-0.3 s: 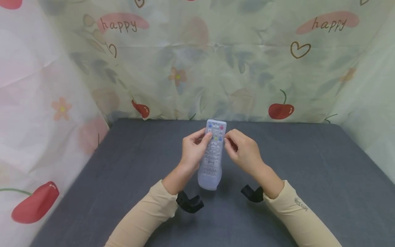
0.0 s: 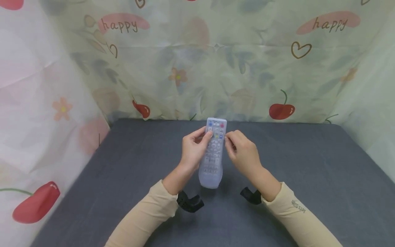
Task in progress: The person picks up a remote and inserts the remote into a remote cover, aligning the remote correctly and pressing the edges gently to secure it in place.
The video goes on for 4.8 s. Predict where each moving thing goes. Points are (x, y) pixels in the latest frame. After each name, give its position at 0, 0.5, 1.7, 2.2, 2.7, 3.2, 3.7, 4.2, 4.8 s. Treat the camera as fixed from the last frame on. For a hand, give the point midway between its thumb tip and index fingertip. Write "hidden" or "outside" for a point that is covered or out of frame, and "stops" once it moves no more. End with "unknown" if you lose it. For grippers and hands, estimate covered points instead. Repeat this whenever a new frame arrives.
white remote control: (213, 152) (214, 149) (219, 146) (219, 146) (217, 145) (217, 151) (215, 163) (217, 159) (215, 165)
translucent silicone remote cover: (213, 154) (214, 151) (219, 148) (219, 148) (217, 147) (217, 151) (215, 163) (217, 159) (215, 165)
left hand: (211, 129) (210, 128) (209, 133) (212, 132) (209, 128) (208, 141) (211, 141) (212, 141) (215, 134)
right hand: (223, 139) (217, 143) (222, 139) (223, 138) (217, 145) (221, 149) (221, 154) (227, 141) (220, 151)

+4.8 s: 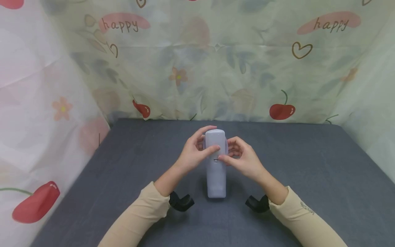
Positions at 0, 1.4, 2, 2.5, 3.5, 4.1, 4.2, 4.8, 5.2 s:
white remote control: (216, 165) (215, 172) (216, 174) (217, 175) (222, 173) (219, 169) (219, 168) (218, 170) (217, 171)
translucent silicone remote cover: (216, 165) (215, 172) (216, 174) (217, 175) (222, 173) (219, 169) (219, 168) (218, 170) (217, 171)
left hand: (215, 135) (219, 142) (219, 143) (220, 142) (226, 141) (220, 137) (220, 137) (218, 139) (219, 141)
right hand: (221, 151) (225, 149) (225, 154) (225, 149) (234, 136) (230, 131) (229, 132) (224, 146) (226, 149)

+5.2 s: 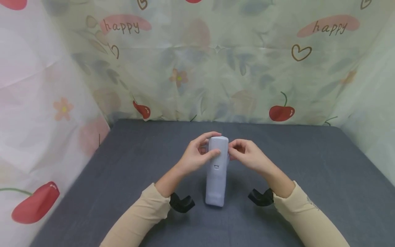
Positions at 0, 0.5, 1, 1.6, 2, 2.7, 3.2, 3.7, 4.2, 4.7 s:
left hand: (219, 142) (222, 144) (220, 145) (221, 146) (222, 147) (225, 146) (225, 145) (219, 141) (219, 140) (209, 135)
right hand: (226, 149) (231, 145) (228, 147) (228, 153) (229, 147) (231, 142) (231, 143) (222, 143) (222, 142) (226, 143)

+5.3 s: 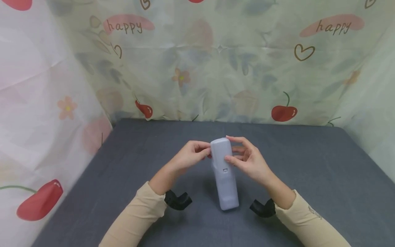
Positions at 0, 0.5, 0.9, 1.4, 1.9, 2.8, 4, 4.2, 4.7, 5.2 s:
white remote control: (225, 174) (226, 176) (223, 177) (223, 174) (223, 172) (218, 169) (221, 170) (221, 169) (222, 172) (217, 170)
translucent silicone remote cover: (225, 174) (226, 176) (223, 177) (223, 173) (223, 171) (218, 169) (221, 170) (221, 169) (222, 172) (217, 170)
left hand: (214, 148) (214, 151) (210, 141) (207, 137) (208, 140) (220, 151) (222, 150) (222, 149) (218, 143) (216, 141)
right hand: (225, 147) (224, 149) (223, 149) (222, 149) (222, 146) (228, 140) (229, 139) (228, 134) (225, 139) (224, 141)

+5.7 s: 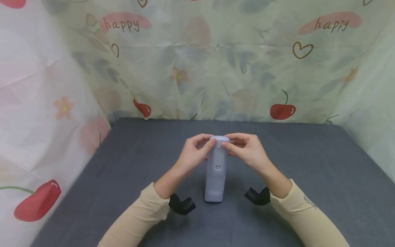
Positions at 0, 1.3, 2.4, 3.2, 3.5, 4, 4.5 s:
white remote control: (217, 169) (220, 169) (223, 144) (218, 147) (220, 148) (221, 148) (223, 153)
translucent silicone remote cover: (217, 169) (220, 169) (223, 144) (218, 147) (220, 148) (221, 148) (223, 153)
left hand: (215, 139) (211, 139) (212, 144) (210, 144) (212, 145) (215, 148) (217, 158)
right hand: (221, 141) (220, 148) (227, 145) (227, 153) (226, 148) (226, 149) (227, 154)

